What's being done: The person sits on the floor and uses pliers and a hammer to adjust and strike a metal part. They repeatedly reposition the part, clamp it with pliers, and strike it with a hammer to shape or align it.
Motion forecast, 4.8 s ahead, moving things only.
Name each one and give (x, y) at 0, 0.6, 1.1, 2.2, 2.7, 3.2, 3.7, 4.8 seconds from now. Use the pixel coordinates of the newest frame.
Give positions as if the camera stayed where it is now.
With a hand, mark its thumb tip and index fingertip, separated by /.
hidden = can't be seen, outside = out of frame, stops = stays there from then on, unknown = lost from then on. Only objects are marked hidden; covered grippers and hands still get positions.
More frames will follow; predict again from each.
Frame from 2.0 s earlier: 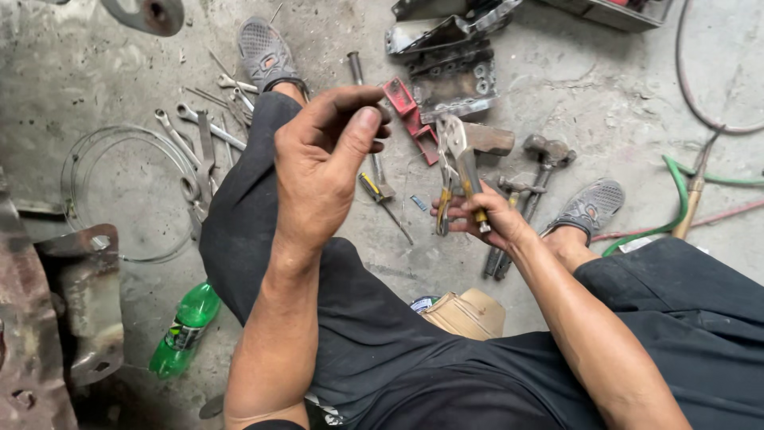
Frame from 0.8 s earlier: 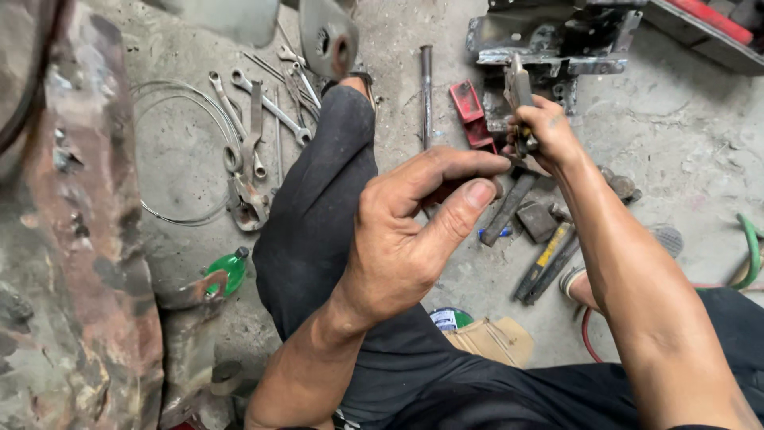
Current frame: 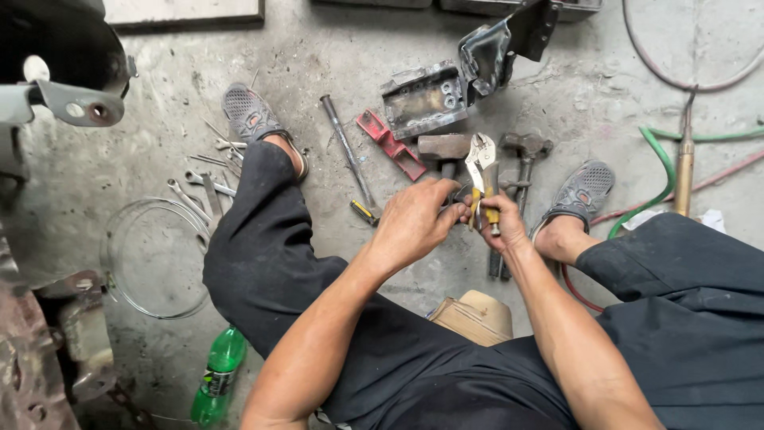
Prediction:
locking pliers with yellow and grey grips: (482, 179) (559, 98) (555, 79) (574, 158) (565, 188) (572, 206) (557, 186) (554, 142)
large welded metal bracket with hook: (504, 48) (504, 48) (504, 48) (498, 102) (513, 106) (519, 100) (513, 88) (504, 75)
short metal channel plate with holes: (425, 102) (425, 102) (425, 102) (425, 102) (425, 102) (430, 99) (421, 98) (372, 79)
left hand: (464, 207)/(453, 194) (466, 220)/(458, 202) (466, 252)/(457, 232) (460, 268)/(452, 249) (397, 148)/(393, 145) (402, 85)/(402, 69) (399, 98)/(388, 78) (349, 97)/(338, 89)
right hand: (488, 197)/(475, 188) (551, 131)/(546, 89) (577, 106)/(542, 82) (579, 176)/(566, 156) (559, 213)/(556, 177) (564, 227)/(566, 184) (548, 208)/(543, 180) (546, 152)/(544, 137)

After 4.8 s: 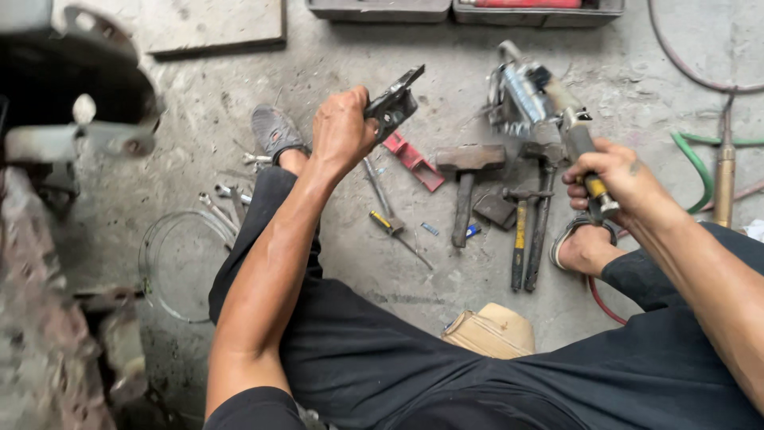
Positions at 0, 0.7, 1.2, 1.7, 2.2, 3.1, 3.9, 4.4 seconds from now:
locking pliers with yellow and grey grips: (583, 159) (481, 207) (494, 207) (515, 264) (527, 279) stops
large welded metal bracket with hook: (528, 93) (479, 118) (475, 129) (482, 132) stops
short metal channel plate with holes: (394, 102) (375, 144) (409, 164) (449, 213) (482, 233) (495, 243) (492, 218) (474, 202)
left hand: (371, 120)/(361, 112) (364, 153)/(347, 151) (386, 168)/(373, 173) (425, 208)/(422, 215) (430, 213)/(438, 213) (472, 243)/(477, 236) (475, 241)/(475, 247) (446, 222)/(445, 215)
right hand: (574, 168)/(571, 153) (475, 228)/(480, 192) (492, 235)/(488, 226) (513, 255)/(517, 222) (531, 252)/(505, 228) (510, 224)/(502, 207) (521, 210)/(518, 200) (501, 196)/(501, 183)

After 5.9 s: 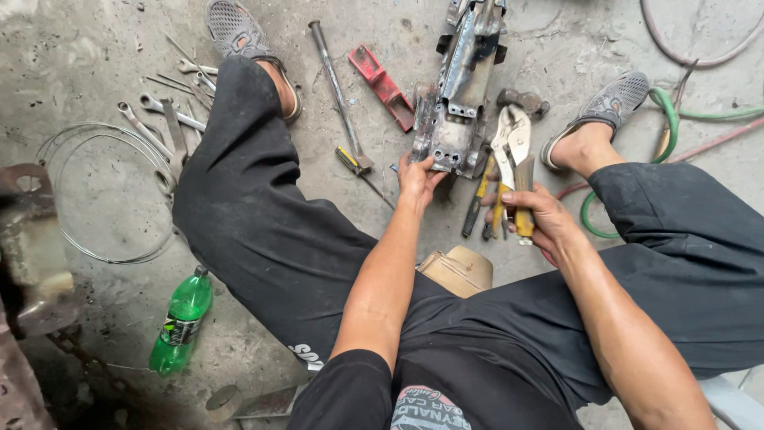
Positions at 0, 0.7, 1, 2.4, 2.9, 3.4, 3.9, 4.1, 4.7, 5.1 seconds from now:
locking pliers with yellow and grey grips: (514, 171) (484, 166) (471, 161) (472, 159) (491, 138) (488, 142) (481, 156) (481, 161) (619, 136) (573, 134)
large welded metal bracket with hook: (472, 57) (472, 57) (472, 57) (468, 66) (474, 41) (474, 36) (467, 58) (467, 58) (467, 78) (467, 78)
short metal channel plate with holes: (449, 139) (443, 141) (441, 140) (441, 141) (455, 127) (452, 97) (448, 104) (445, 102) (445, 120) (442, 119)
left hand: (432, 153)/(418, 141) (430, 160)/(416, 148) (429, 159)/(415, 147) (424, 155)/(420, 144) (427, 140)/(422, 135) (439, 99)/(440, 93) (437, 96)/(444, 92) (435, 99)/(442, 95) (432, 111)/(441, 107) (436, 109)/(440, 99)
right hand: (506, 194)/(492, 178) (484, 197)/(477, 161) (465, 186)/(472, 150) (466, 184)/(466, 176) (485, 168)/(481, 154) (485, 169)/(481, 154) (480, 180)/(475, 166) (483, 188)/(475, 170) (612, 188)/(599, 158) (568, 174)/(555, 146)

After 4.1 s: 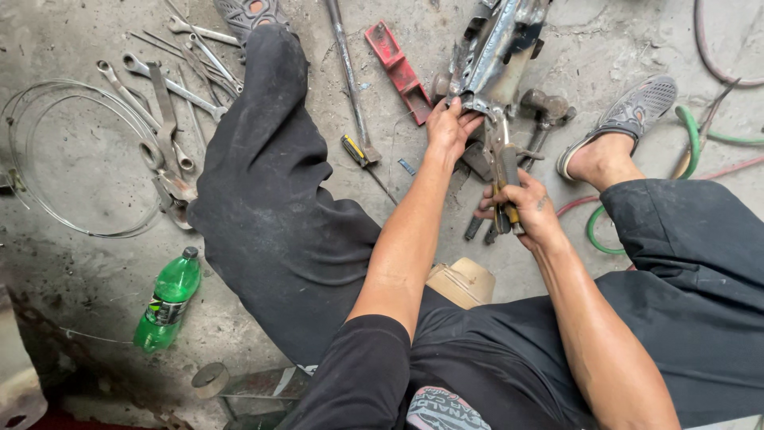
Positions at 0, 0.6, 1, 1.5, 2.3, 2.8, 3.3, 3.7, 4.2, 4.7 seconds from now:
locking pliers with yellow and grey grips: (504, 170) (666, 174) (611, 163) (605, 160) (608, 151) (647, 154) (638, 169) (628, 166) (682, 205) (625, 213)
large welded metal bracket with hook: (501, 50) (497, 72) stops
short metal channel plate with holes: (468, 93) (465, 113) (463, 112) (470, 119) (478, 114) (469, 118) (466, 122) (463, 125) (452, 132) (459, 135)
left hand: (457, 90)/(465, 84) (452, 102)/(462, 98) (458, 100)/(462, 90) (459, 105)/(459, 93) (468, 108)/(470, 100) (461, 109)/(466, 100) (453, 111)/(455, 100) (451, 116)/(451, 105) (437, 125)/(438, 113) (446, 125)/(444, 119)
right hand: (501, 197)/(494, 176) (648, 225)/(637, 189) (601, 202)/(590, 168) (596, 198)/(589, 166) (599, 198)/(589, 164) (634, 190)/(621, 160) (631, 203)/(628, 157) (617, 202)/(612, 160) (673, 228)/(640, 207) (625, 244)/(587, 229)

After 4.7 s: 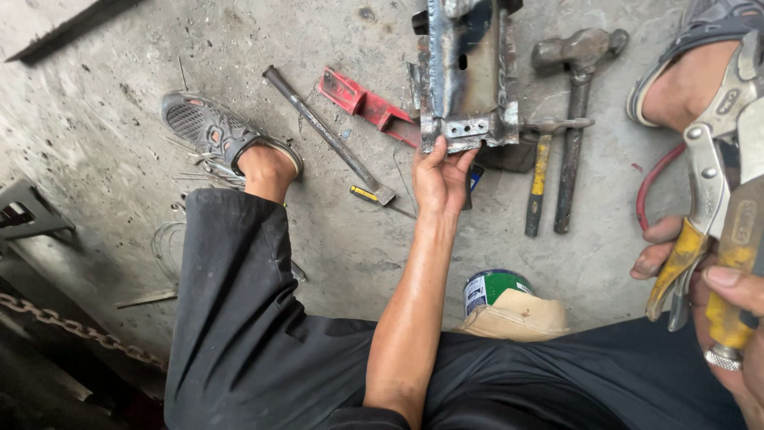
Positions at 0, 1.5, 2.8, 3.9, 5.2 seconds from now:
locking pliers with yellow and grey grips: (722, 203) (636, 208) (654, 218) (604, 215) (490, 193)
short metal channel plate with holes: (463, 137) (472, 141) (470, 147) (476, 134) (473, 113)
left hand: (441, 137)/(441, 124) (451, 138)/(450, 128) (442, 143)/(452, 131) (447, 131)/(457, 121) (449, 112)/(457, 110)
right hand: (716, 268)/(665, 228) (640, 279)/(625, 229) (652, 300)/(645, 247) (597, 275)/(578, 240) (484, 240)/(490, 191)

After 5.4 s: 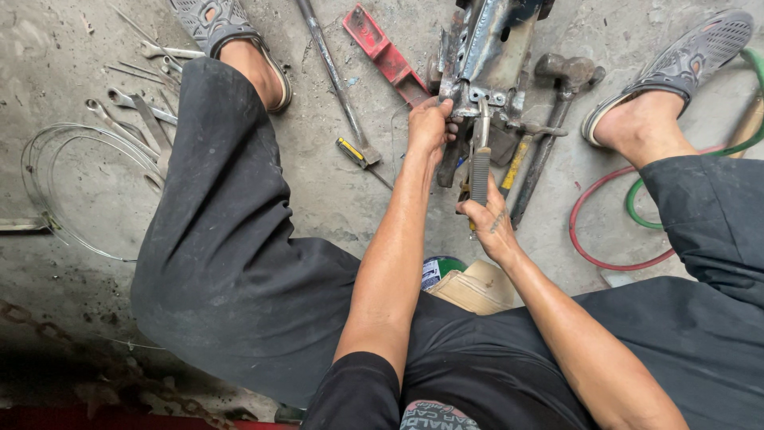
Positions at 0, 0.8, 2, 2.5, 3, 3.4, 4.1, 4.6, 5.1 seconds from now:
locking pliers with yellow and grey grips: (479, 165) (475, 159) (500, 200) (575, 171) (566, 172) (580, 166) stops
short metal channel plate with holes: (469, 104) (472, 108) (475, 99) (451, 107) (430, 175) (353, 22) (381, 10) stops
small yellow-handled hammer: (514, 165) (514, 165) (514, 165) (514, 165) (514, 165) (514, 165) (542, 135) outside (594, 31)
small dark metal block: (501, 146) (501, 146) (501, 146) (501, 146) (501, 146) (501, 146) (507, 148) (507, 155) (404, 69)
left hand: (451, 96)/(456, 96) (447, 97)/(454, 98) (453, 94)/(462, 90) (422, 118)/(423, 120) (403, 188)/(408, 187) (343, 65)/(347, 64) (493, 166)/(507, 141) (492, 169)/(490, 147) (424, 73)/(390, 80)
right hand: (462, 206)/(470, 168) (452, 198)/(458, 172) (509, 236)/(493, 213) (541, 190)/(575, 169) (520, 192)/(571, 157) (542, 188)/(571, 153) (533, 159)/(539, 154) (569, 28)/(584, 1) (579, 66)/(599, 39)

